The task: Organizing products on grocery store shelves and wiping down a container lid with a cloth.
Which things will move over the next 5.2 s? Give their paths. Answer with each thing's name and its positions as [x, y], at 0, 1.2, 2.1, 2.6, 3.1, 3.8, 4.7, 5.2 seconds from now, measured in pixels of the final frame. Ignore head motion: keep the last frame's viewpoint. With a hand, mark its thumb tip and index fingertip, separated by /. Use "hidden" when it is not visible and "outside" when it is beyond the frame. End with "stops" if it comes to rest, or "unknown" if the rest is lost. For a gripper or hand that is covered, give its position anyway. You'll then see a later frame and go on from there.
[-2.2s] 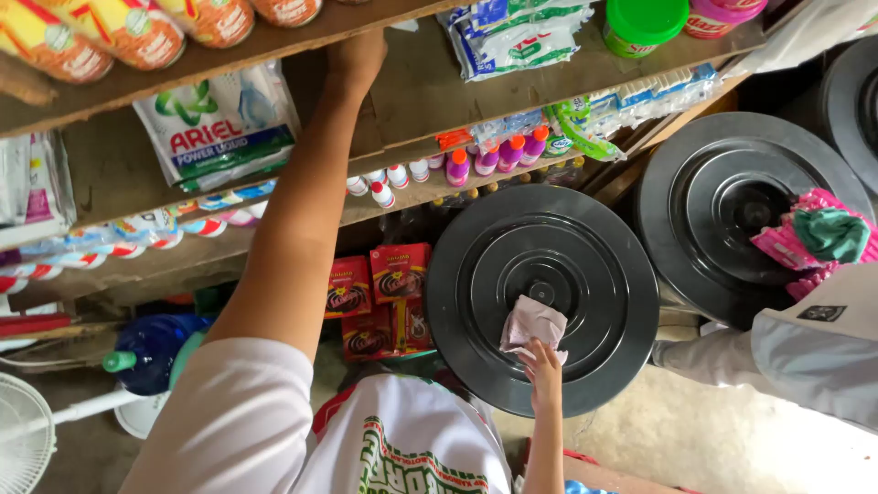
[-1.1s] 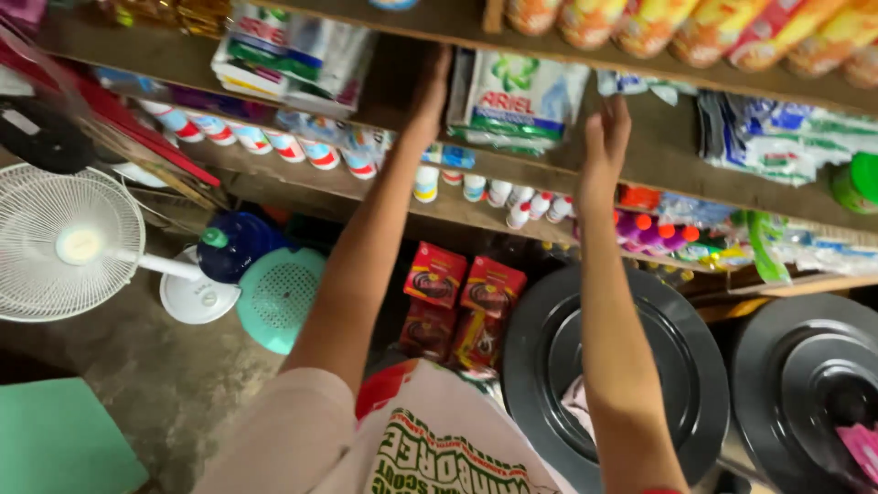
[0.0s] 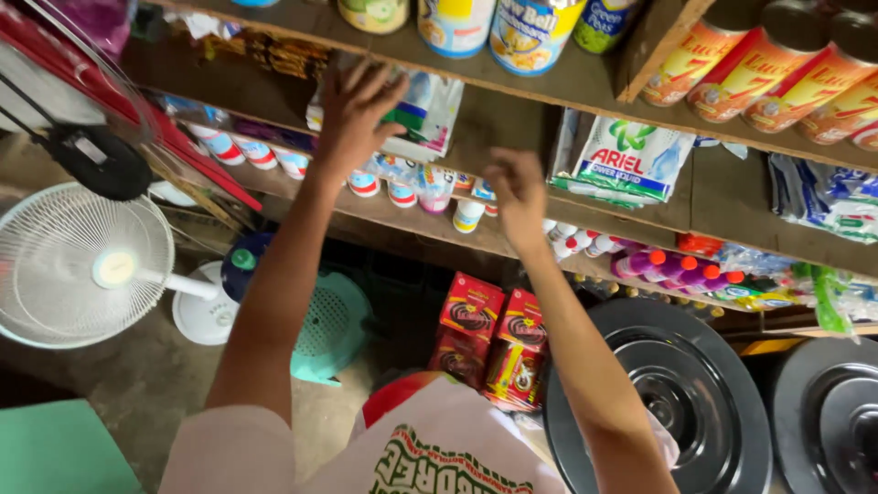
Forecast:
folded stack of Ariel sachets: [391, 103] [485, 171] [517, 120] [517, 120] hidden hidden hidden hidden
small bundle of Ariel sachets: hidden [401, 94] [411, 91] [464, 95] [509, 110] [499, 113] [534, 132] [534, 132]
strip of Ariel sachets: hidden hidden hidden hidden hidden hidden [459, 145] [552, 272]
left hand: [403, 131]/[405, 80] [491, 231]/[491, 174] [395, 66]/[365, 47] [456, 103]/[411, 53] [482, 117]/[465, 88] [437, 25]/outside [426, 176]/[449, 134] [526, 315]/[568, 260]
right hand: [498, 170]/[499, 152] [533, 168]/[513, 158] [545, 284]/[532, 273] [473, 119]/[496, 109] [475, 172]/[501, 138] [461, 186]/[473, 133] [494, 169]/[516, 143] [606, 270]/[558, 243]

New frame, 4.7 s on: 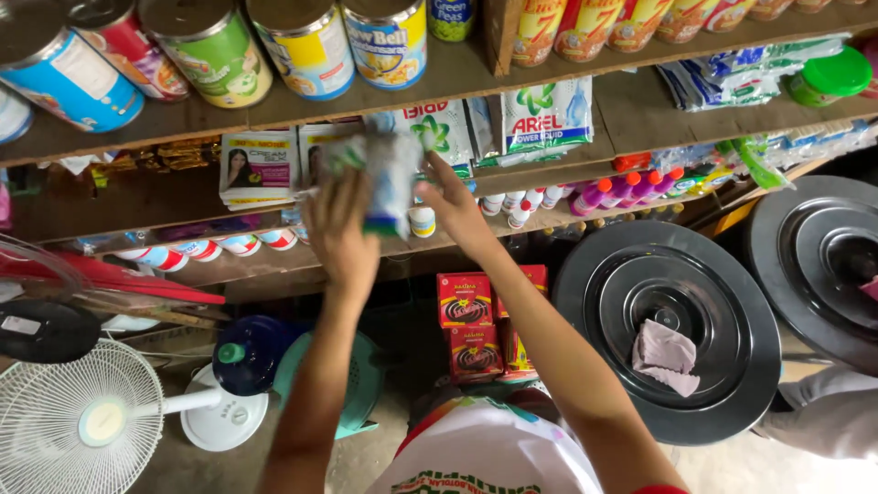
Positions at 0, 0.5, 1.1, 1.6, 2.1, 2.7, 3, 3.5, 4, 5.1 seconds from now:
strip of Ariel sachets: [377, 178] [529, 257] [697, 290] [765, 346] [787, 324] [766, 356] [784, 330] [695, 275] [601, 251] [480, 133]
left hand: [360, 220]/[363, 173] [509, 308]/[523, 242] [656, 322]/[663, 282] [731, 306]/[714, 301] [733, 337]/[716, 318] [718, 345]/[713, 335] [684, 336]/[671, 303] [609, 316]/[603, 301] [502, 236]/[490, 209] [480, 111]/[464, 96]
right hand: [420, 186]/[429, 153] [560, 233]/[507, 226] [684, 295]/[644, 268] [723, 367]/[713, 331] [707, 373]/[744, 338] [744, 377]/[733, 362] [763, 348]/[754, 327] [737, 303]/[694, 267] [698, 287]/[626, 251] [488, 93]/[506, 79]

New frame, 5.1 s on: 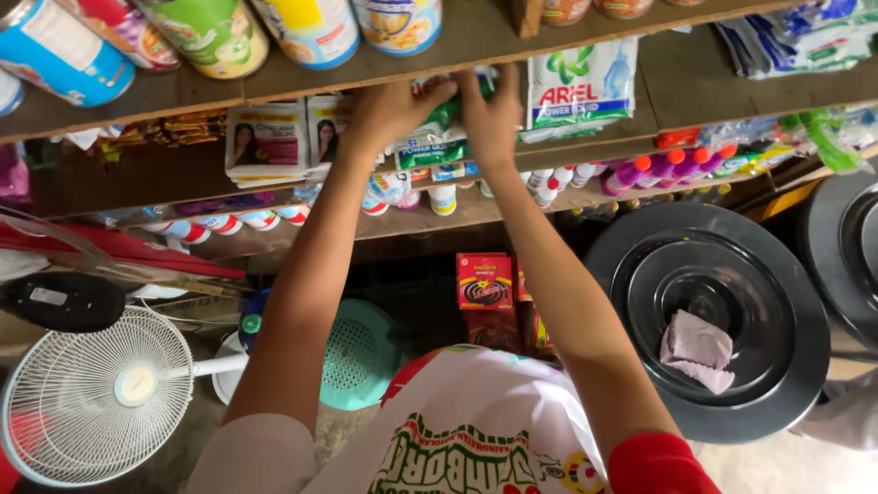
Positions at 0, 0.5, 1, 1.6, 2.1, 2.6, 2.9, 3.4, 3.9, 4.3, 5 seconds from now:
pale pink cloth: [697, 350] [697, 350] [697, 350] [697, 350] [697, 350] [697, 350] [697, 350] [697, 350] [697, 350] [721, 336] [671, 341]
strip of Ariel sachets: [446, 117] [437, 114] [435, 113] [435, 113] [448, 107] [457, 103] [428, 109] [428, 109] hidden hidden hidden
left hand: [453, 90]/[441, 72] [420, 125]/[403, 84] [347, 167]/[349, 108] [352, 187]/[338, 120] [474, 119]/[457, 56] [478, 107]/[465, 48] [628, 116]/[637, 76] [584, 80]/[583, 26] [564, 108]/[582, 65] [635, 286]/[632, 280] [562, 288]/[549, 271]
right hand: [466, 69]/[489, 52] [449, 150]/[458, 91] [461, 258]/[453, 230] [483, 290]/[482, 267] [466, 262]/[466, 245] [528, 342]/[526, 336] [533, 337]/[531, 330] [631, 364]/[619, 362] [739, 358]/[723, 353] [710, 343]/[708, 322] [672, 337]/[671, 329]

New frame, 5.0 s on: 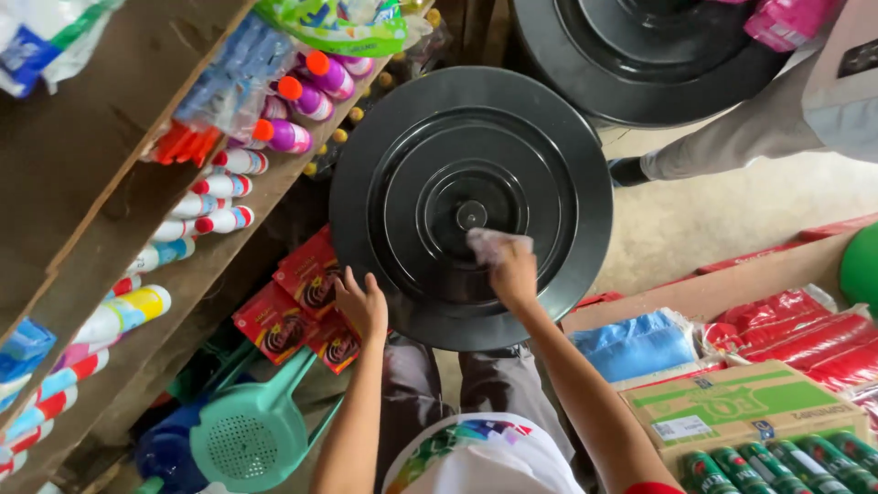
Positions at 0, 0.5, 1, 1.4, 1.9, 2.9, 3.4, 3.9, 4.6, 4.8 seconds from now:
pale pink cloth: [494, 247] [552, 147] [510, 90] [557, 306] [350, 268] [386, 316] [532, 163] [509, 330] [427, 165] [538, 204]
left hand: [369, 275]/[345, 268] [370, 264]/[342, 256] [368, 263]/[338, 254] [365, 260]/[336, 251] [268, 300]/[279, 275] [367, 300]/[339, 291] [368, 302]/[338, 291] [371, 296]/[344, 287] [363, 303]/[342, 294] [366, 303]/[341, 293]
right hand: [488, 249]/[483, 238] [520, 148]/[532, 144] [479, 112]/[487, 80] [528, 316]/[549, 292] [350, 298]/[328, 281] [389, 334]/[371, 302] [512, 161]/[528, 142] [483, 344]/[489, 314] [431, 155]/[428, 132] [539, 176]/[539, 161]

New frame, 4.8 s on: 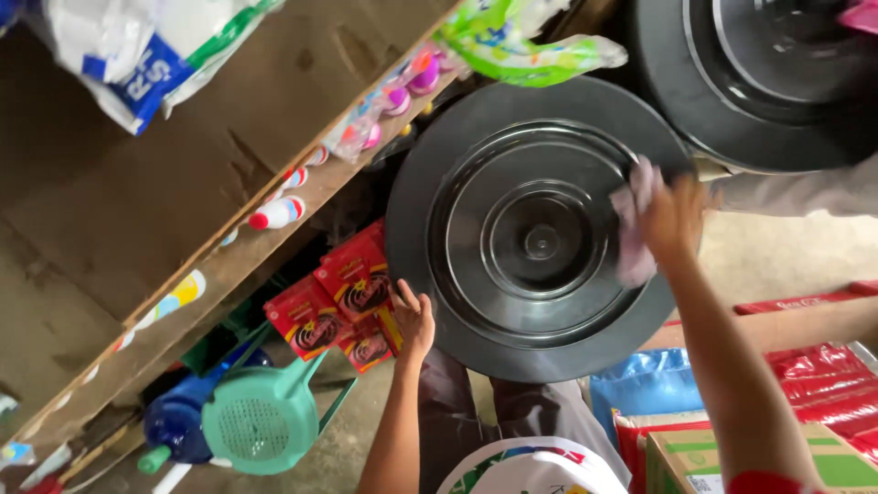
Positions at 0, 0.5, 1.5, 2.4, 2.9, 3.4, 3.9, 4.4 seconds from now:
pale pink cloth: [637, 220] [487, 314] [496, 252] [420, 186] [652, 298] [473, 301] [550, 296] [550, 267]
left hand: [426, 293]/[399, 278] [423, 290]/[396, 275] [429, 290]/[394, 275] [427, 293]/[388, 277] [428, 288]/[390, 274] [420, 285]/[398, 269] [479, 283]/[540, 282] [379, 363]/[394, 346]
right hand: [644, 189]/[647, 173] [489, 331]/[485, 307] [503, 236]/[506, 238] [403, 233]/[386, 207] [632, 307]/[643, 285] [471, 318]/[469, 291] [484, 352]/[483, 308] [540, 329]/[533, 284]

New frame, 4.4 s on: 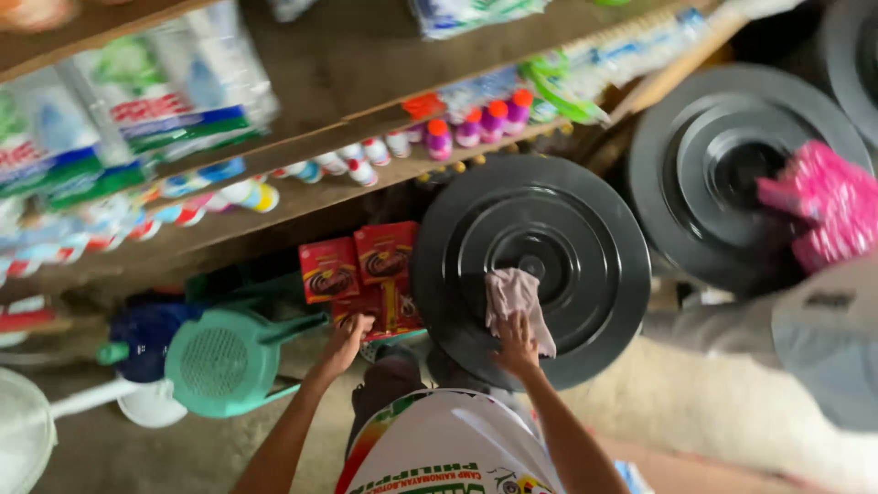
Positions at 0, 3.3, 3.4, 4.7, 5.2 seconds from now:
pale pink cloth: [517, 307] [567, 292] stops
white plastic bag: hidden outside outside [611, 310] [567, 293]
left hand: [359, 317]/[371, 318] outside outside [556, 344]/[558, 322] [537, 321]/[552, 300]

